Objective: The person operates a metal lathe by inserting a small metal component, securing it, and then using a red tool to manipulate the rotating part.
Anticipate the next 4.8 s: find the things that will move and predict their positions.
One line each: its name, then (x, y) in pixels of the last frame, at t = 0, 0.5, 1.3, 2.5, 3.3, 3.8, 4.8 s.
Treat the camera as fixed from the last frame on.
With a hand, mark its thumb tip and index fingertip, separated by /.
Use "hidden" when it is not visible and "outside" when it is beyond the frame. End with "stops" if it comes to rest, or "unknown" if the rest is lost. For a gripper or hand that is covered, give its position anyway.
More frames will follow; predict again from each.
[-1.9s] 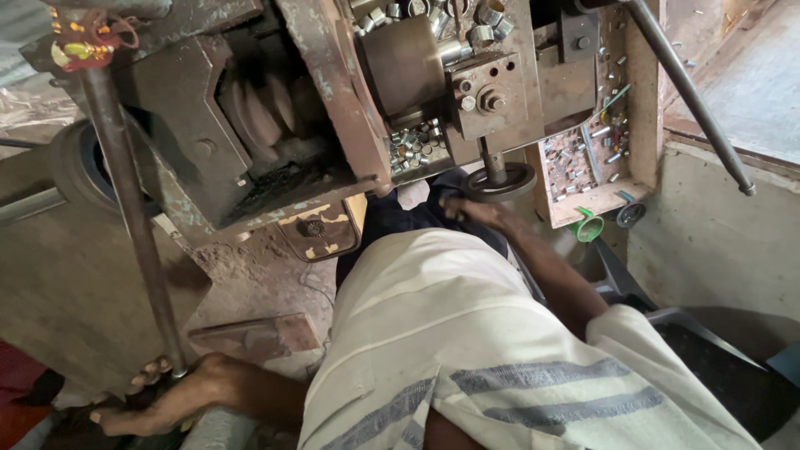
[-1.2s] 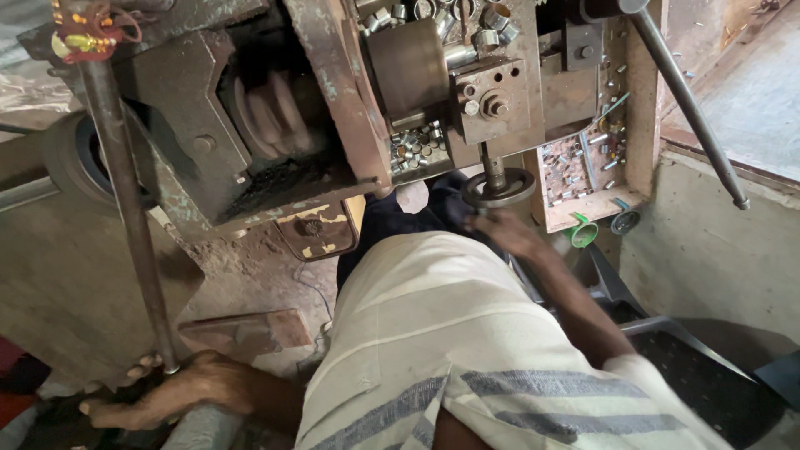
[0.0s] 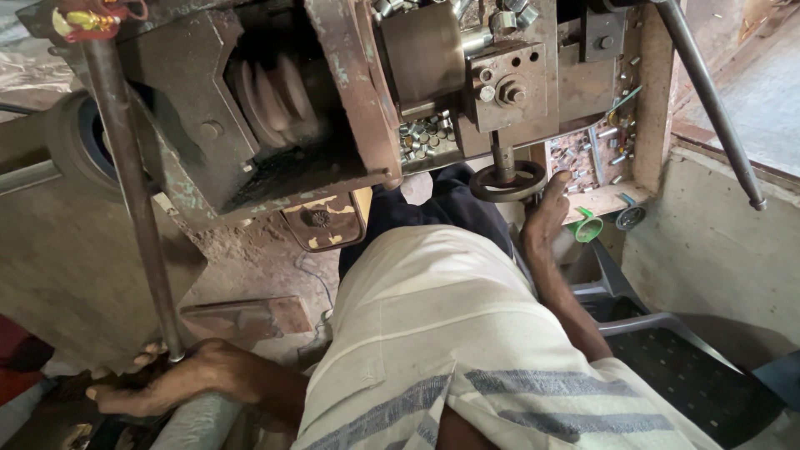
left hand: (101, 397)/(98, 363) (99, 398)/(102, 360) (92, 398)/(104, 370) (84, 398)/(87, 368) (97, 397)/(100, 363) (93, 395)/(104, 365) (82, 395)/(92, 361)
right hand: (568, 177)/(529, 182) (571, 171)/(543, 202) (525, 189)/(521, 190) (478, 199)/(481, 189) (565, 167)/(537, 200) (484, 184)/(485, 176) (522, 190)/(514, 179)

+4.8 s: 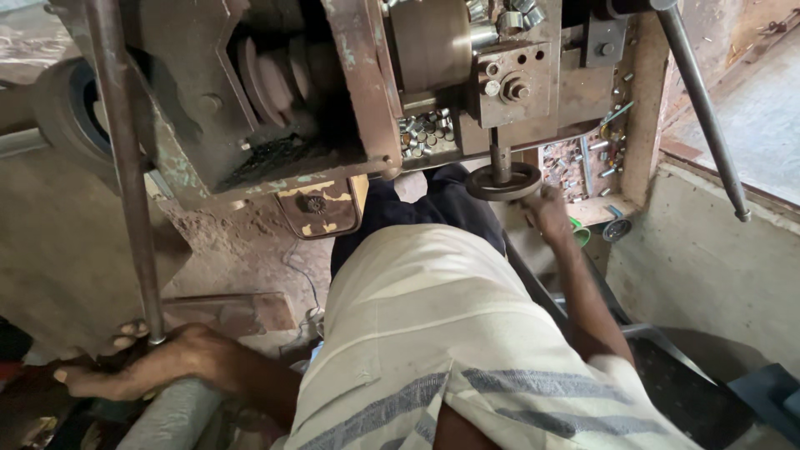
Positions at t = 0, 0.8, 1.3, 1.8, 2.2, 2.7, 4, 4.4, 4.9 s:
left hand: (63, 378)/(75, 343) (66, 379)/(70, 341) (66, 376)/(73, 343) (69, 378)/(79, 349) (87, 373)/(87, 349) (63, 376)/(73, 347) (66, 377)/(72, 343) (104, 379)/(110, 351) (62, 380)/(72, 343)
right hand: (519, 191)/(512, 180) (560, 171)/(527, 198) (520, 183)/(514, 187) (501, 204)/(494, 202) (487, 191)/(488, 180) (476, 197)/(476, 198) (518, 187)/(511, 184) (498, 189)/(496, 179) (509, 184)/(501, 176)

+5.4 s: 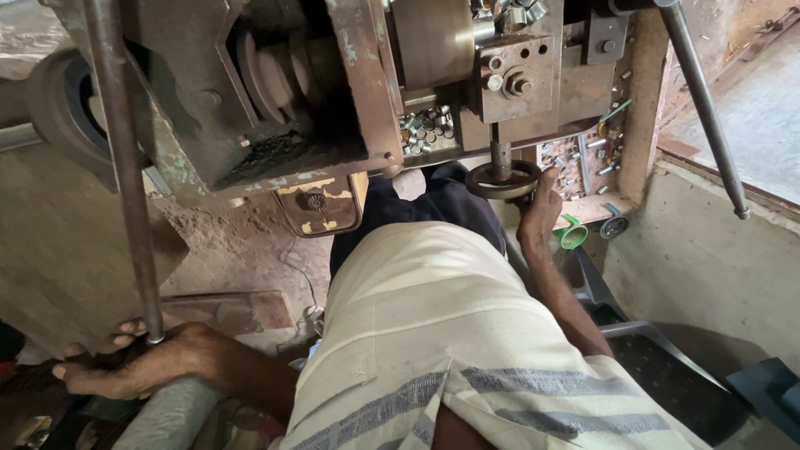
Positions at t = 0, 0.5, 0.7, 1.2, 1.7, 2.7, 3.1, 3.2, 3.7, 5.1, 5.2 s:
right hand: (554, 172)/(523, 172) (562, 165)/(528, 192) (523, 181)/(505, 199) (497, 210)/(491, 221) (475, 202)/(473, 199) (561, 169)/(524, 172) (560, 165)/(530, 197) (535, 177)/(511, 200) (494, 208)/(489, 215) (565, 169)/(526, 173) (563, 169)/(525, 174)

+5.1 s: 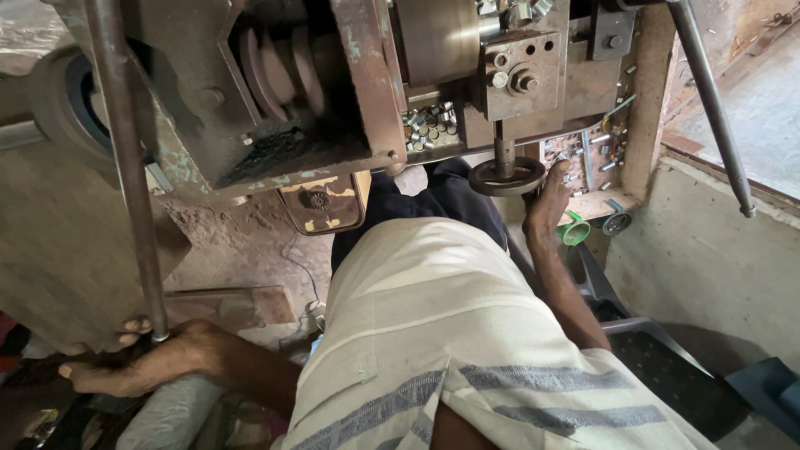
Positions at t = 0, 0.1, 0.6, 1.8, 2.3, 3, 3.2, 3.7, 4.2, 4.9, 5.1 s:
left hand: (78, 378)/(84, 339) (76, 378)/(83, 338) (74, 374)/(77, 339) (68, 379)/(77, 346) (69, 376)/(65, 344) (74, 376)/(72, 341) (75, 374)/(62, 343) (108, 378)/(109, 348) (64, 378)/(66, 343) (72, 377)/(75, 336) (78, 380)/(79, 337)
right hand: (569, 165)/(529, 169) (567, 165)/(529, 170) (487, 183)/(489, 185) (502, 184)/(497, 172) (567, 166)/(529, 167) (469, 188)/(475, 184) (516, 179)/(511, 176) (500, 180)/(494, 176) (495, 184)/(495, 173) (571, 168)/(528, 177) (573, 166)/(529, 174)

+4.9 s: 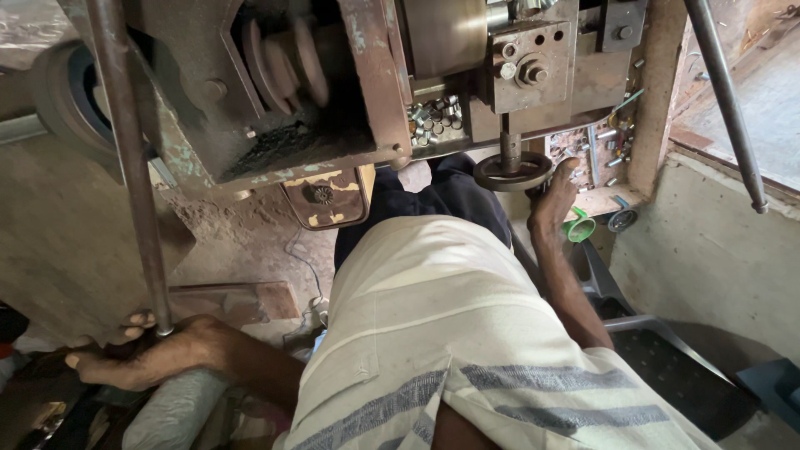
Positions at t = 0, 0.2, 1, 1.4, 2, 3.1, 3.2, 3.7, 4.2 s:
left hand: (77, 369)/(81, 328) (83, 372)/(84, 329) (92, 368)/(84, 335) (83, 363)/(89, 334) (86, 365)/(88, 332) (89, 365)/(98, 330) (83, 367)/(95, 333) (127, 353)/(123, 329) (77, 367)/(91, 334)
right hand: (578, 163)/(534, 172) (580, 161)/(535, 169) (492, 190)/(488, 210) (485, 186)/(486, 176) (533, 174)/(509, 187) (486, 179)/(489, 163) (516, 172)/(514, 162) (508, 174)/(500, 169) (490, 183)/(492, 173)

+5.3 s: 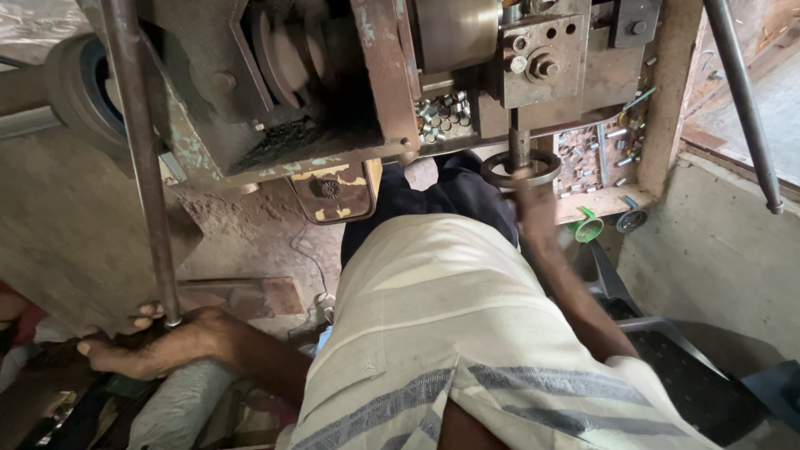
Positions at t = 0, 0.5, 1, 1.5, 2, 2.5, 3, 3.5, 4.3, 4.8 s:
left hand: (88, 358)/(93, 322) (89, 358)/(86, 324) (81, 356)/(90, 325) (82, 358)/(86, 324) (85, 355)/(93, 327) (100, 353)/(98, 324) (132, 342)/(109, 332) (82, 359)/(84, 325) (88, 356)/(93, 322) (91, 355)/(85, 321)
right hand: (521, 176)/(516, 186) (508, 196)/(499, 202) (492, 197)/(490, 195) (532, 177)/(517, 179) (584, 159)/(543, 180) (489, 176)/(495, 168) (509, 180)/(502, 170) (528, 177)/(524, 170) (584, 157)/(545, 182) (495, 179)/(498, 175)

